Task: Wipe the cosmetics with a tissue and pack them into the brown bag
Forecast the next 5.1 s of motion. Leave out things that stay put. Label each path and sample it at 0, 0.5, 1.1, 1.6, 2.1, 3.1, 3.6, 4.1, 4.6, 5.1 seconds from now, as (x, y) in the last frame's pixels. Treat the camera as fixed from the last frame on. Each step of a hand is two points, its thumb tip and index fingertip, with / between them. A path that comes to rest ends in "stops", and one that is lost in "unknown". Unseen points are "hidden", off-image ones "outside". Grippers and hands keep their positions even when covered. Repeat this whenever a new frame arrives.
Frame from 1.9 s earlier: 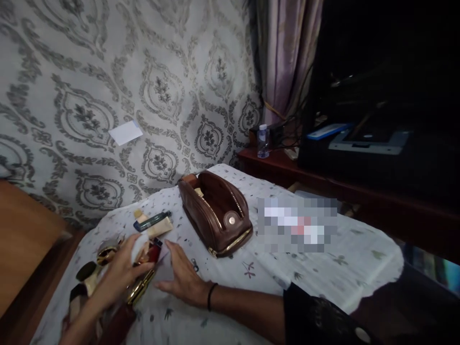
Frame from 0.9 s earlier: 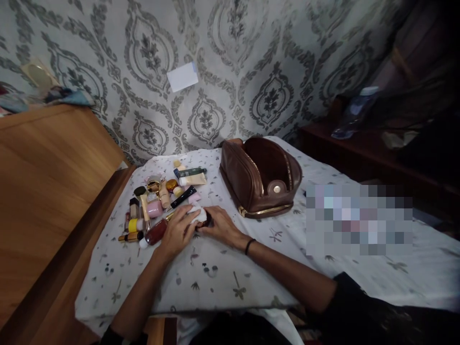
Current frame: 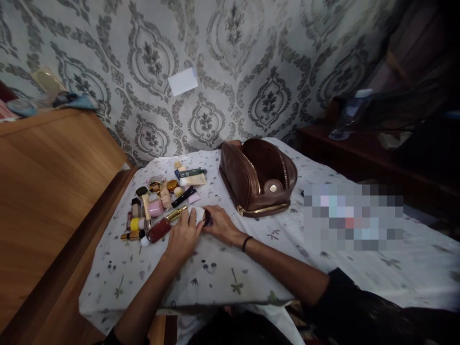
white tissue: (198, 214) (201, 223) (190, 220) (188, 223) (190, 223) (191, 222) (193, 224) (191, 220) (191, 221) (197, 220)
left hand: (201, 221)/(196, 209) (193, 230)/(200, 219) (200, 226)/(189, 211) (198, 226)/(189, 223) (197, 225)/(191, 230) (198, 224)/(191, 228) (198, 226)/(191, 228) (200, 225)/(191, 225) (197, 224)/(192, 227) (189, 229)/(193, 215)

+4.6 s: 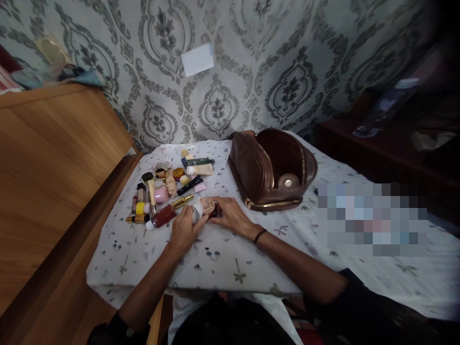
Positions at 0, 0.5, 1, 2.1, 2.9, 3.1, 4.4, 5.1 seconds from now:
red cosmetic jar with rose-gold lid: (211, 207) (212, 208) (215, 210) (209, 207) (201, 220) (201, 220) (212, 214) (207, 206)
white tissue: (198, 209) (203, 209) (212, 209) (200, 214) (188, 217) (187, 218) (201, 210) (192, 215)
left hand: (203, 212)/(198, 215) (194, 217)/(200, 204) (199, 215)/(212, 204) (194, 223)/(199, 224) (190, 215)/(191, 215) (191, 214)/(191, 217) (203, 215)/(209, 210) (193, 206)/(193, 200)
right hand: (208, 220)/(206, 201) (207, 220)/(205, 200) (207, 217)/(207, 204) (204, 221)/(203, 196) (202, 229)/(205, 212) (201, 232)/(202, 215) (203, 225)/(202, 214) (212, 209)/(204, 200)

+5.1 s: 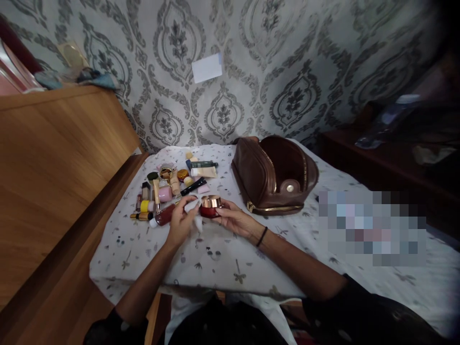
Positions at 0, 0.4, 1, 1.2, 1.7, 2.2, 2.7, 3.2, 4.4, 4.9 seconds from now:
white tissue: (195, 215) (198, 203) (202, 207) (200, 207) (198, 208) (199, 211) (196, 213) (208, 213) (207, 212) (203, 215)
left hand: (197, 205)/(197, 200) (214, 217)/(202, 195) (207, 214)/(204, 204) (201, 208)/(202, 211) (197, 209)/(199, 203) (196, 213)/(204, 215) (194, 214)/(202, 212) (204, 217)/(214, 219) (203, 218)/(214, 217) (201, 218)/(208, 217)

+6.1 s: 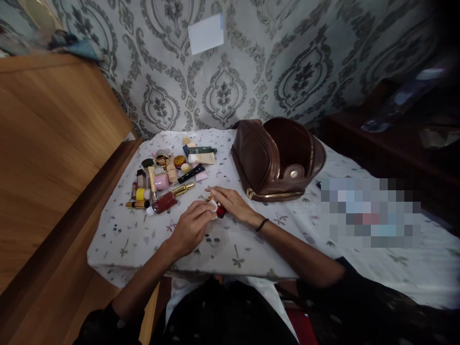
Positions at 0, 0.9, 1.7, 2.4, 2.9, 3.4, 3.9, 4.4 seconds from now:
red cosmetic jar with rose-gold lid: (218, 207) (212, 205) (210, 200) (207, 201) (212, 205) (212, 199) (211, 203) (216, 204)
white tissue: (213, 207) (200, 207) (213, 207) (196, 204) (206, 208) (203, 204) (199, 206) (212, 202)
left hand: (208, 216)/(220, 218) (198, 207)/(206, 206) (208, 218)/(221, 219) (194, 204)/(201, 201) (201, 207)/(212, 205) (199, 209)/(209, 207) (198, 204)/(205, 202) (208, 214)/(220, 214)
right hand: (210, 190)/(206, 197) (209, 198)/(202, 193) (208, 193)/(206, 196) (209, 199)/(204, 187) (208, 197)/(205, 193) (212, 190)/(207, 188) (209, 196)/(206, 193) (210, 193)/(210, 199)

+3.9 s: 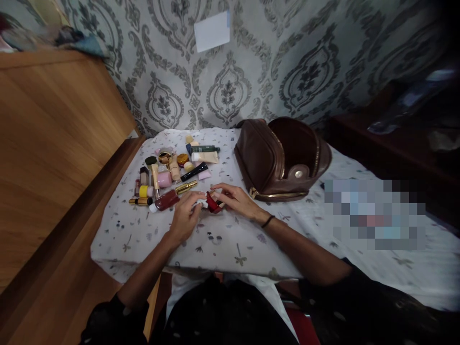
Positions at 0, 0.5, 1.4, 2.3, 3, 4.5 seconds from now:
red cosmetic jar with rose-gold lid: (214, 201) (219, 203) (216, 205) (214, 200) (215, 193) (212, 190)
white tissue: (203, 204) (216, 201) (211, 206) (206, 203) (212, 199) (208, 201)
left hand: (201, 202)/(208, 201) (211, 212)/(223, 212) (207, 207)/(218, 207) (202, 208)/(212, 207) (208, 210)/(220, 206) (205, 206)/(214, 200)
right hand: (213, 194)/(209, 191) (213, 191)/(213, 198) (212, 198)/(207, 191) (212, 194)/(209, 193) (218, 185)/(211, 189) (221, 187)/(214, 180)

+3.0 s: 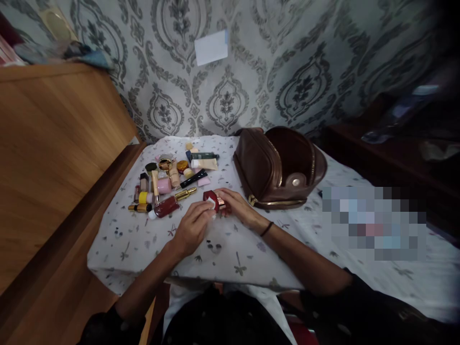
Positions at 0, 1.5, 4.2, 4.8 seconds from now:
white tissue: (211, 206) (207, 209) (207, 198) (209, 196)
left hand: (207, 218)/(219, 214) (204, 214)/(213, 207) (215, 193)/(209, 192) (218, 193)/(212, 191)
right hand: (216, 192)/(210, 196) (220, 194)/(213, 187) (253, 151)/(255, 149) (296, 103)/(284, 107)

